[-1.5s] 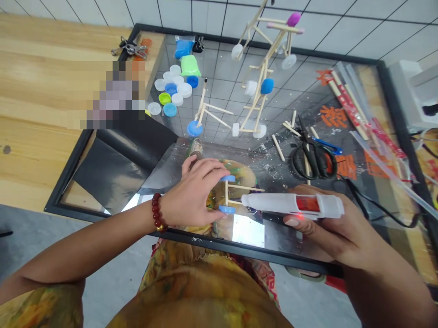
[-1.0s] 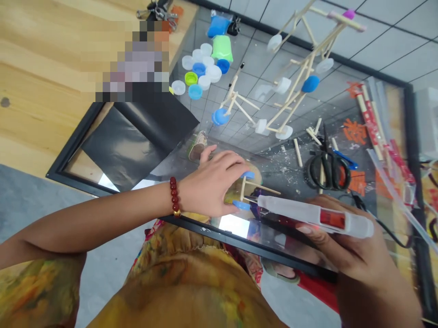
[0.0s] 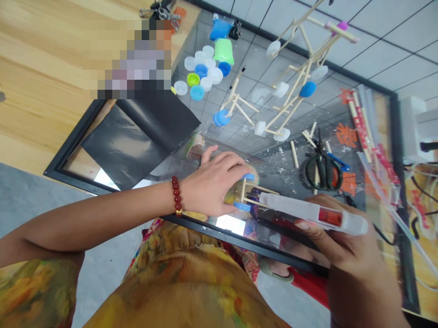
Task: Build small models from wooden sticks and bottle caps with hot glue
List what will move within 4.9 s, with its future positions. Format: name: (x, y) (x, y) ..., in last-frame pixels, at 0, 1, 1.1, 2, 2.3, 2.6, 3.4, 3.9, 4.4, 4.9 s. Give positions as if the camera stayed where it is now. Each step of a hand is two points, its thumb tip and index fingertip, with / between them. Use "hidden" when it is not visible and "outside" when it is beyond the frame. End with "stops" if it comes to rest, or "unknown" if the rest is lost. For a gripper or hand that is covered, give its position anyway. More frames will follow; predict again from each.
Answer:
white hot glue gun: (313, 213) (311, 209) (314, 211) (312, 222) (314, 223) (312, 220) (313, 215) (311, 211) (309, 211) (308, 218)
right hand: (299, 217)/(303, 221) (293, 214)/(298, 218) (295, 215)/(301, 221) (297, 223)/(300, 225) (298, 223)/(300, 225) (298, 222)/(299, 223) (295, 219)/(298, 221) (290, 213)/(295, 214) (288, 214)/(295, 216) (295, 221)/(297, 221)

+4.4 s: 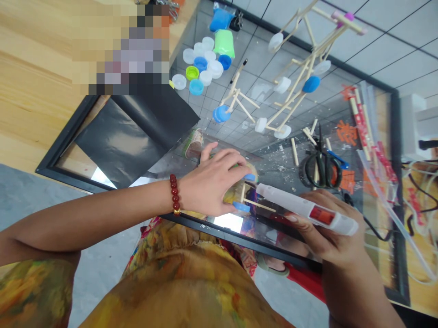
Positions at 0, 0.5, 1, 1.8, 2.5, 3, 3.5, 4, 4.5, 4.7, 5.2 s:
white hot glue gun: (308, 210) (308, 216) (309, 221) (378, 181) (408, 159) (398, 142) (418, 156) (386, 147) (389, 147) (391, 145) (416, 162)
stick frame with two blue cap wheels: (248, 193) (247, 190) (248, 190) (245, 179) stops
long translucent glue stick: (391, 210) (391, 210) (391, 210) (391, 210) (391, 210) (390, 214) (389, 219) outside outside outside outside
left hand: (239, 207)/(252, 179) (235, 202)/(252, 177) (237, 202)/(252, 176) (232, 194)/(246, 159) (364, 233)/(347, 191) (429, 161)/(383, 153) outside/(399, 160) (414, 172)/(381, 156) (400, 175)/(393, 150) (390, 177)/(392, 147) (397, 189)/(409, 155)
right hand: (288, 212)/(295, 214) (294, 219)/(297, 220) (300, 224)/(297, 224) (357, 190)/(337, 180) (364, 173)/(371, 158) (434, 181)/outside (382, 172)/(376, 167) outside outside/(426, 189) outside/(435, 186) outside

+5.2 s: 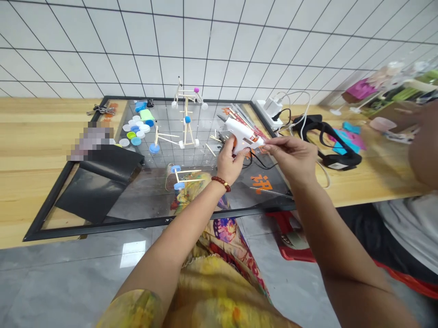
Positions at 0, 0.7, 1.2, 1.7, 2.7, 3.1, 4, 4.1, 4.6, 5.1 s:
white hot glue gun: (243, 135) (246, 135) (241, 138) (238, 138) (243, 140) (239, 141) (257, 131) (265, 125) (266, 126) (256, 133)
long translucent glue stick: (301, 159) (299, 161) (299, 170) (296, 171) (297, 164) (298, 166) (306, 161) (313, 165) (311, 161) (320, 162)
left hand: (247, 148)/(240, 133) (248, 150)/(239, 133) (247, 150)/(236, 136) (240, 155)/(226, 133) (243, 160)/(230, 136) (241, 161)/(228, 137) (244, 165)/(232, 136) (243, 164)/(232, 136) (241, 165)/(238, 142) (240, 165)/(241, 143)
right hand: (261, 146)/(265, 144) (256, 152)/(266, 137) (261, 155)/(264, 156) (258, 156)/(262, 151) (262, 153)/(262, 153) (257, 150)/(258, 149) (252, 133)/(245, 139) (259, 124)/(254, 134) (255, 124)/(260, 128) (249, 144)/(253, 140)

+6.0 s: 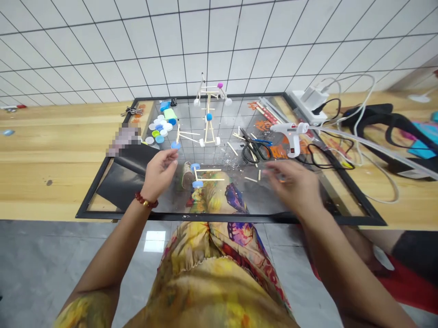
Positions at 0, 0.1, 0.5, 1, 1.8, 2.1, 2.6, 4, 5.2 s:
white hot glue gun: (290, 132) (290, 132) (290, 132) (296, 132) (307, 126) (294, 131) (297, 130) (293, 132) (293, 132)
stick frame with two blue cap wheels: (203, 175) (203, 175) (203, 175) (203, 175) (203, 175) (203, 175) (203, 175) (202, 176) (211, 161)
long translucent glue stick: (363, 141) (363, 141) (363, 141) (370, 156) (430, 149) (387, 180) (410, 151) (342, 134) (342, 134)
left hand: (177, 161)/(179, 151) (184, 156)/(188, 149) (207, 163)/(208, 163) (199, 151)/(200, 149) (199, 153)/(203, 152) (199, 154)/(204, 153) (200, 154)/(203, 153) (192, 170)/(202, 168) (201, 163)/(204, 152)
right hand: (263, 172)/(261, 169) (239, 179)/(237, 178) (221, 180)/(219, 172) (293, 141)/(304, 146) (297, 139)/(305, 131) (288, 144)/(293, 143) (293, 144)/(300, 137) (228, 179)/(230, 177) (212, 166)/(216, 154)

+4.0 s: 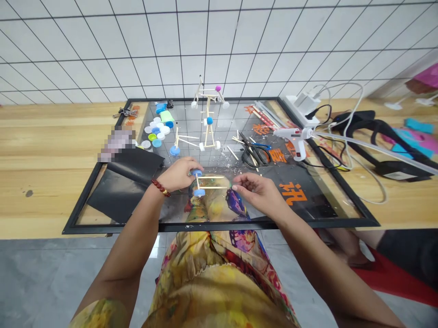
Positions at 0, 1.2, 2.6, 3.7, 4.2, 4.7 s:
stick frame with two blue cap wheels: (205, 182) (214, 166) (210, 160) (214, 167) (211, 170) (211, 172)
left hand: (193, 175)/(203, 173) (201, 168)/(205, 156) (198, 160)/(200, 157) (213, 165)/(213, 162) (212, 158)/(212, 154) (219, 153)/(220, 153)
right hand: (232, 185)/(233, 183) (215, 172)/(218, 158) (230, 163)/(238, 160) (217, 173)/(217, 172) (212, 170)/(220, 177) (212, 173)/(218, 178)

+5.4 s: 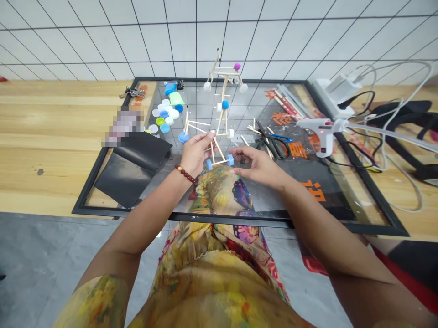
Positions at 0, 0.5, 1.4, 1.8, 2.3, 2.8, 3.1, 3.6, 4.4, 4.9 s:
stick frame with two blue cap wheels: (218, 156) (225, 161) (230, 162) stops
left hand: (215, 133)/(215, 136) (232, 144)/(228, 140) (222, 167)/(224, 161) (220, 166)/(223, 161) (227, 172)/(226, 161) (223, 167)/(225, 171) (222, 166)/(225, 172) (222, 170)/(227, 160) (222, 180)/(216, 167) (222, 148)/(214, 156)
right hand: (229, 172)/(229, 155) (225, 163)/(228, 161) (232, 167)/(236, 162) (230, 167)/(236, 164) (230, 166)/(237, 164) (230, 165)/(235, 164) (229, 164)/(234, 163) (229, 165)/(232, 160) (240, 148)/(239, 139) (239, 149)/(237, 139)

